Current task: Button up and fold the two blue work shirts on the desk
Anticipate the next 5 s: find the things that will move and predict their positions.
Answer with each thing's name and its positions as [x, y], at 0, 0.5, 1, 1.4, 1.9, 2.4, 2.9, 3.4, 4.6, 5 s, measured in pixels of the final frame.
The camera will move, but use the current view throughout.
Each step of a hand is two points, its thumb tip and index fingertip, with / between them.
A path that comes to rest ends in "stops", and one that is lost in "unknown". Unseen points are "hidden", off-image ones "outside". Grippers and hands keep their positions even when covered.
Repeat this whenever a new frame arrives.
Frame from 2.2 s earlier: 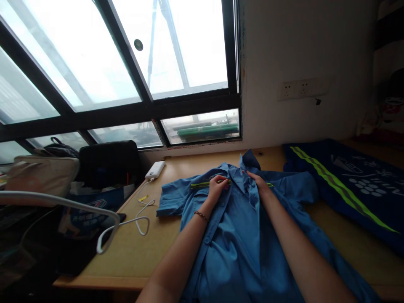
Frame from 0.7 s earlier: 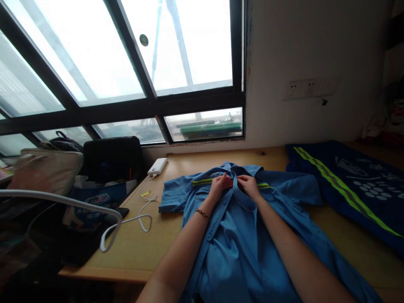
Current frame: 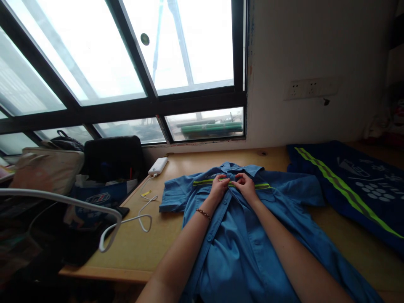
left hand: [230, 179]/[226, 176] [231, 180]/[226, 176] [231, 180]/[226, 176] [231, 179]/[227, 176] [234, 174]/[231, 170] [235, 180]/[235, 174] [230, 195]/[231, 194] [232, 194]/[228, 196] stops
right hand: [233, 182]/[235, 176] [235, 181]/[232, 180] [236, 182]/[232, 175] [239, 179]/[236, 174] [239, 197]/[239, 195] [245, 190]/[241, 190] [246, 189]/[241, 186] [240, 193]/[237, 190] [238, 194]/[237, 194] [234, 197]/[237, 197]

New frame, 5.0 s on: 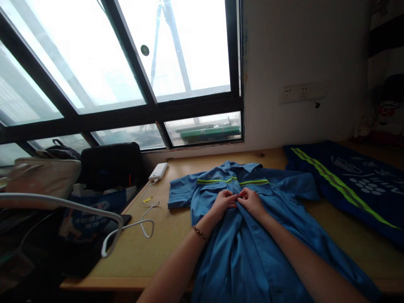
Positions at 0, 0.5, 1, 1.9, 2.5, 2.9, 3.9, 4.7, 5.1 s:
light blue short-sleeved work shirt: [245, 229] [245, 229] [245, 226] [245, 208] stops
left hand: [238, 195]/[234, 196] [238, 196]/[230, 193] [238, 193]/[232, 189] [238, 180]/[234, 177] [239, 204]/[243, 203] [238, 208]/[236, 206] [242, 197]/[240, 199] [241, 199]/[236, 197] [243, 201]/[237, 196]
right hand: [237, 198]/[240, 198] [238, 193]/[240, 196] [239, 200]/[240, 199] [246, 201]/[246, 201] [261, 187]/[253, 186] unknown

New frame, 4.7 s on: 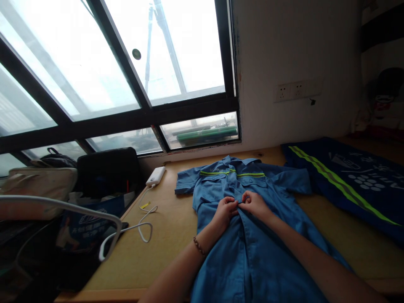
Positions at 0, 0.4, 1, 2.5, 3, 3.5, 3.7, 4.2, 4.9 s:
light blue short-sleeved work shirt: [244, 212] [244, 212] [243, 198] stops
left hand: [239, 202]/[234, 200] [241, 204]/[235, 199] [240, 190]/[234, 185] [235, 214]/[235, 212] [243, 200]/[239, 201] [240, 195]/[236, 196] stops
right hand: [239, 205]/[242, 202] [239, 196]/[245, 203] [242, 199]/[239, 194] unknown

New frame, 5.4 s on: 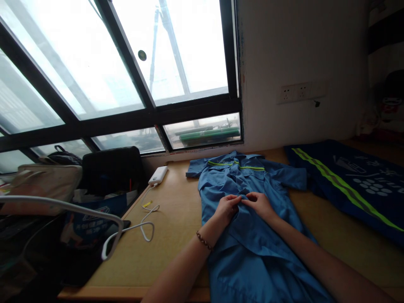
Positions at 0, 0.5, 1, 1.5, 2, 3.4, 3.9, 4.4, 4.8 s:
right hand: [242, 200]/[245, 200] [245, 195]/[248, 191] [247, 192]/[252, 192] [244, 195]/[246, 198] [245, 198]/[247, 202] [229, 226]/[237, 208] [234, 210]/[235, 205] [239, 206]/[237, 207] [240, 209]/[238, 209]

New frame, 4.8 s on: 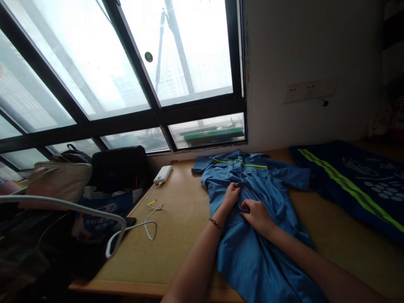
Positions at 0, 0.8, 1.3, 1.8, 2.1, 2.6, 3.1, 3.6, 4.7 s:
left hand: [240, 189]/[239, 188] [245, 188]/[253, 202] [252, 224]/[257, 219] [257, 229]/[260, 218] [256, 233]/[257, 227] [243, 206]/[239, 207] [246, 209]/[242, 206] [249, 222]/[244, 218] [240, 205]/[239, 205]
right hand: [244, 210]/[242, 210] [258, 187]/[262, 184] [264, 184]/[266, 183] [262, 185]/[264, 184] [259, 186]/[261, 184] [244, 200]/[245, 199] [246, 195]/[248, 195] [246, 196]/[247, 196] [245, 197]/[245, 197]

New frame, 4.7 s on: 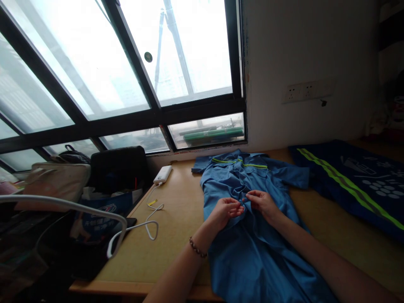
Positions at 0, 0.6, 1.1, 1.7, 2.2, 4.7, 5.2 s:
light blue short-sleeved work shirt: [248, 197] [248, 197] [248, 197] [248, 197] [248, 197] hidden [251, 233]
right hand: [247, 196]/[246, 196] [248, 194]/[247, 198] [243, 205]/[243, 203] [240, 206]/[242, 205] [241, 205]/[244, 210] unknown

